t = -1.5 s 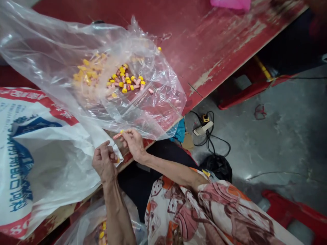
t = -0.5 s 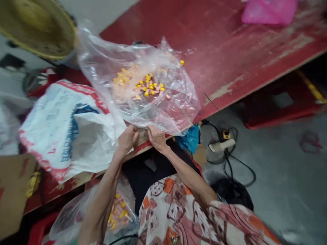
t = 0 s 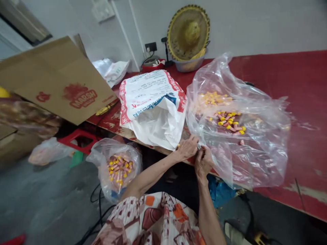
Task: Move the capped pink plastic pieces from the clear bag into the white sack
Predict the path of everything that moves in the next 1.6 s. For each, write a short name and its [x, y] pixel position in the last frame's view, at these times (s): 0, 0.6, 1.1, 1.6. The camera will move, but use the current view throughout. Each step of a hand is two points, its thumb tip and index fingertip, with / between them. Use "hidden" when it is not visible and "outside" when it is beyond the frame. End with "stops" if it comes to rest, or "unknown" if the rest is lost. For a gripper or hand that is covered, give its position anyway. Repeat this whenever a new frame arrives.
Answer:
left hand: [193, 145]/[197, 142] [192, 147]/[195, 144] [192, 149]/[196, 146] [185, 136]/[187, 136]

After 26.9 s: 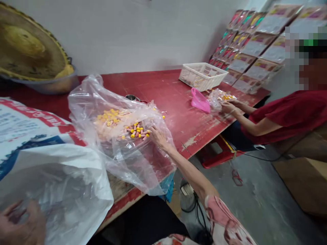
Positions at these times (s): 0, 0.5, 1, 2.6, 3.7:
pink plastic piece with yellow cap: hidden [166, 139] [178, 147] hidden [148, 187]
right hand: [151, 132]/[147, 132] [164, 137]/[163, 136] [177, 148]/[174, 146] [179, 147]/[176, 145] [180, 149]/[176, 147]

